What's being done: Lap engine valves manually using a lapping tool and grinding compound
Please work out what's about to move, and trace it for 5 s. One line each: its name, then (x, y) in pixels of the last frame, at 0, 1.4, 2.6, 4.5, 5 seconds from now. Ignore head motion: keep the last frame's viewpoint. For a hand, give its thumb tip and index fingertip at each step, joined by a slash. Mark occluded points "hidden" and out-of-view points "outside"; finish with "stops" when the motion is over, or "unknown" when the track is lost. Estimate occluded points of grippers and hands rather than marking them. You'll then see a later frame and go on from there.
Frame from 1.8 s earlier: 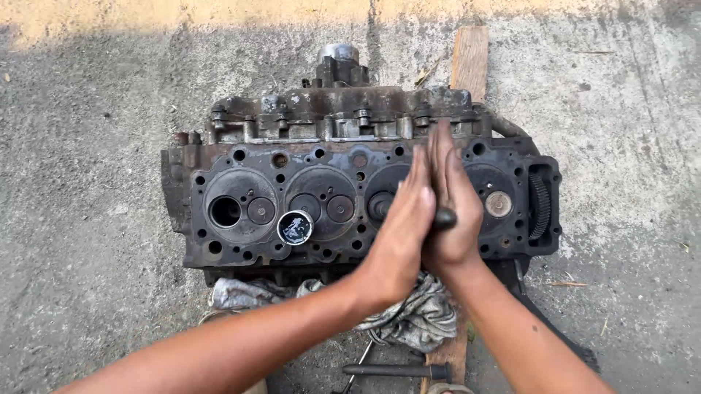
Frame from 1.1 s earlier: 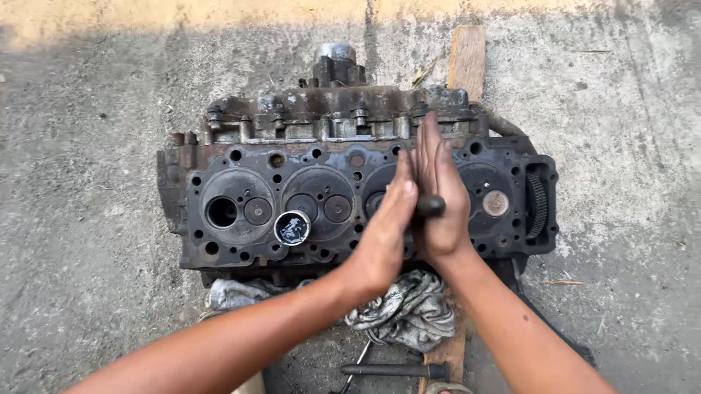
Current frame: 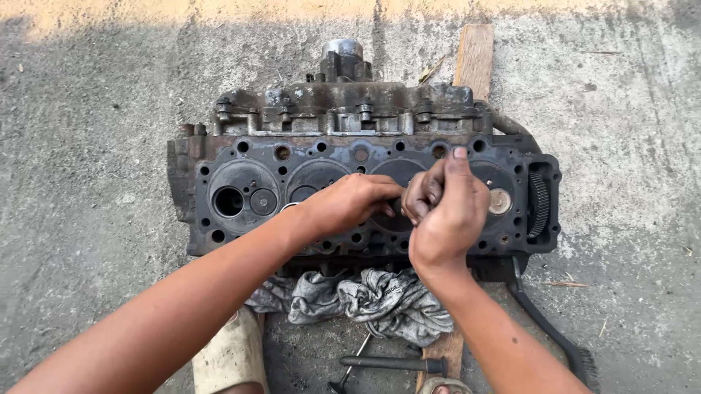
dark valve lapping stick with suction cup: (401, 206) (393, 200) (375, 203) (414, 229) (420, 228)
left hand: (393, 212)/(402, 204) (394, 214)/(388, 209) (361, 115)/(357, 64) (387, 190)/(388, 139) (408, 199)/(415, 145)
right hand: (464, 152)/(437, 207) (414, 134)/(395, 198) (379, 219)/(388, 149) (416, 195)/(408, 149) (438, 179)/(420, 138)

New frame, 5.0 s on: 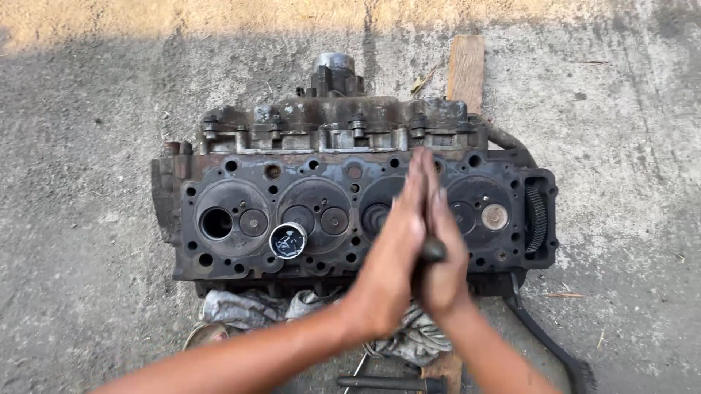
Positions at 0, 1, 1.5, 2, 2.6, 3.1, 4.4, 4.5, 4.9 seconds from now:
dark valve lapping stick with suction cup: (423, 245) (433, 239) (453, 234) (475, 250) (456, 217) (452, 222) (430, 225) (436, 222) (401, 224)
left hand: (414, 219)/(418, 160) outside (282, 387)/(284, 385) (282, 382)/(283, 382) (282, 388)/(287, 377) outside/(293, 382) (401, 226)/(416, 197) (419, 211)/(433, 164) (383, 180)/(390, 106)
right hand: (440, 195)/(421, 151) (460, 223)/(457, 248) (437, 210)/(440, 244) (456, 205)/(457, 234) (454, 196)/(443, 216) (458, 196)/(442, 214) (553, 215)/(516, 159) (518, 214)/(499, 142) (416, 257)/(418, 191)

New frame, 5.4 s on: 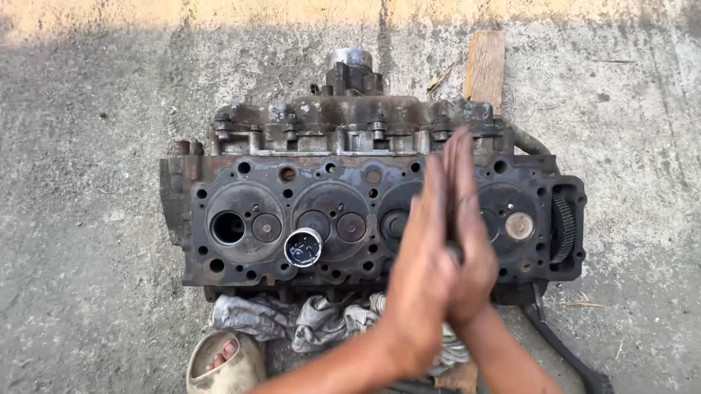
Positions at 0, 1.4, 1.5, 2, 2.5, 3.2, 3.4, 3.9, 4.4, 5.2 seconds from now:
dark valve lapping stick with suction cup: (449, 250) (432, 278) (430, 272) (444, 255) (434, 245) (436, 247) (427, 249) (421, 252) (408, 251) (426, 274)
left hand: (444, 243)/(435, 155) (410, 296)/(417, 212) (407, 318)/(389, 246) (288, 393)/(292, 386) (287, 391)/(292, 378) (295, 385)/(297, 372) (301, 382)/(304, 370) (363, 303)/(383, 285) (388, 259)/(401, 219) (416, 319)/(406, 273)
right hand: (465, 199)/(461, 134) (451, 315)/(430, 209) (467, 321)/(401, 260) (424, 243)/(423, 262) (412, 231)/(418, 251) (422, 221)/(420, 249) (416, 223)/(407, 249) (463, 299)/(470, 206) (448, 274)/(430, 242) (425, 290)/(430, 249)

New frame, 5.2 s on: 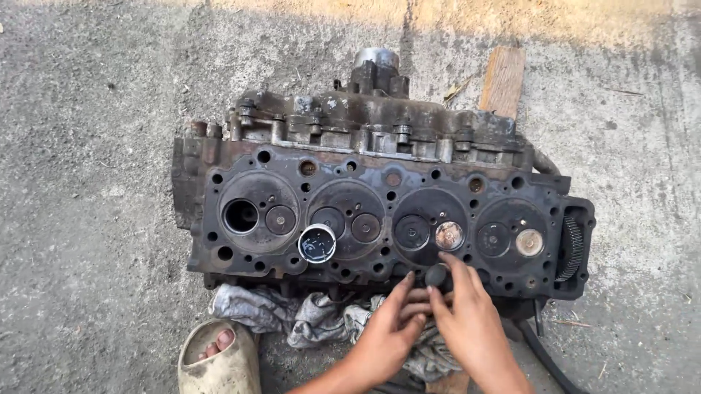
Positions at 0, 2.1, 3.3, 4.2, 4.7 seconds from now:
dark valve lapping stick with suction cup: (436, 280) (483, 260) (460, 243) (441, 249) (440, 245)
left hand: (422, 323)/(416, 276) (396, 348)/(404, 341) (388, 336)/(392, 331) (389, 339)/(394, 333) (393, 328)/(405, 322)
right hand: (434, 296)/(443, 256) (503, 270)/(513, 305) (507, 231)/(497, 266) (468, 252)/(459, 269) (456, 281)/(462, 246)

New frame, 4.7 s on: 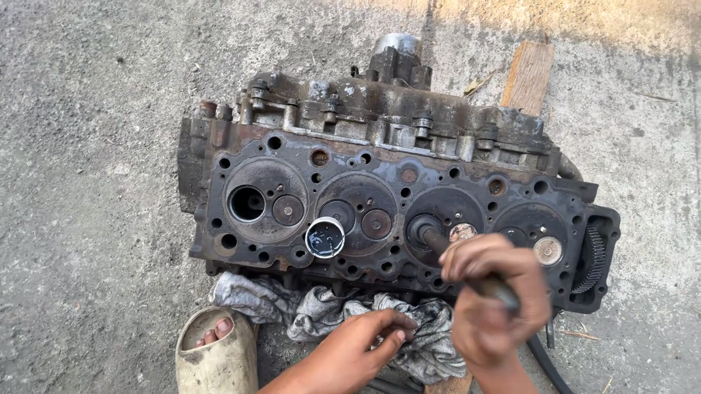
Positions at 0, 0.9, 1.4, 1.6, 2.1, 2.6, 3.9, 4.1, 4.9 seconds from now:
dark valve lapping stick with suction cup: (462, 262) (465, 253) (456, 258) (451, 254) (437, 243) (480, 283) (475, 285) (487, 281) (460, 286)
left hand: (398, 336)/(410, 330) (442, 258)/(461, 231) (430, 263)/(459, 237) (411, 259)/(423, 252) (423, 268)/(443, 227) (494, 300)/(475, 195) (491, 312)/(466, 204) (487, 310)/(477, 197) (436, 251)/(441, 171)
right hand: (478, 303)/(487, 265) (552, 262)/(528, 241) (545, 296)/(526, 220) (428, 219)/(437, 191) (410, 208)/(414, 205) (540, 239)/(520, 137) (517, 233)/(491, 170) (563, 249)/(523, 155) (508, 274)/(458, 199)

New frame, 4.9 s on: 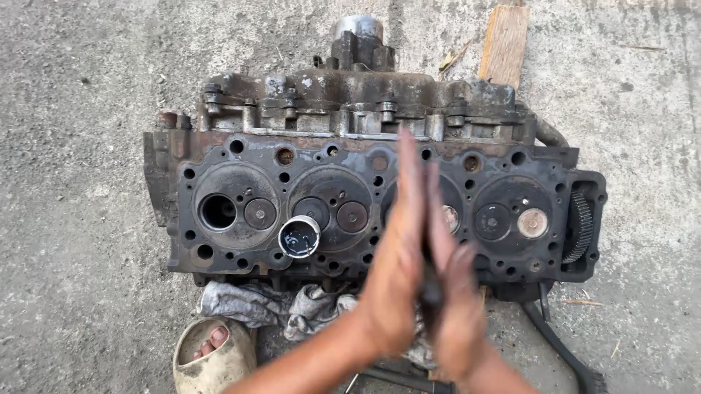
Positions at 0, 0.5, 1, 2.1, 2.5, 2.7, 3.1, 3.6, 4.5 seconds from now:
dark valve lapping stick with suction cup: (427, 268) (410, 259) (410, 258) (434, 262) (428, 248) (436, 242) (461, 245) (435, 240) (446, 253)
left hand: (392, 234)/(402, 151) (380, 210)/(388, 121) (393, 221)/(393, 144) (412, 301)/(419, 213) (336, 336)/(349, 314) (278, 361)/(285, 344) (267, 367)/(272, 353) (292, 341)/(301, 325) (485, 343)/(466, 230)
right hand: (470, 250)/(425, 178) (499, 203)/(466, 129) (450, 264)/(432, 182) (496, 198)/(449, 132) (440, 263)/(448, 206) (422, 257)/(427, 229) (437, 252)/(458, 231) (413, 248)/(428, 223) (563, 237)/(509, 132)

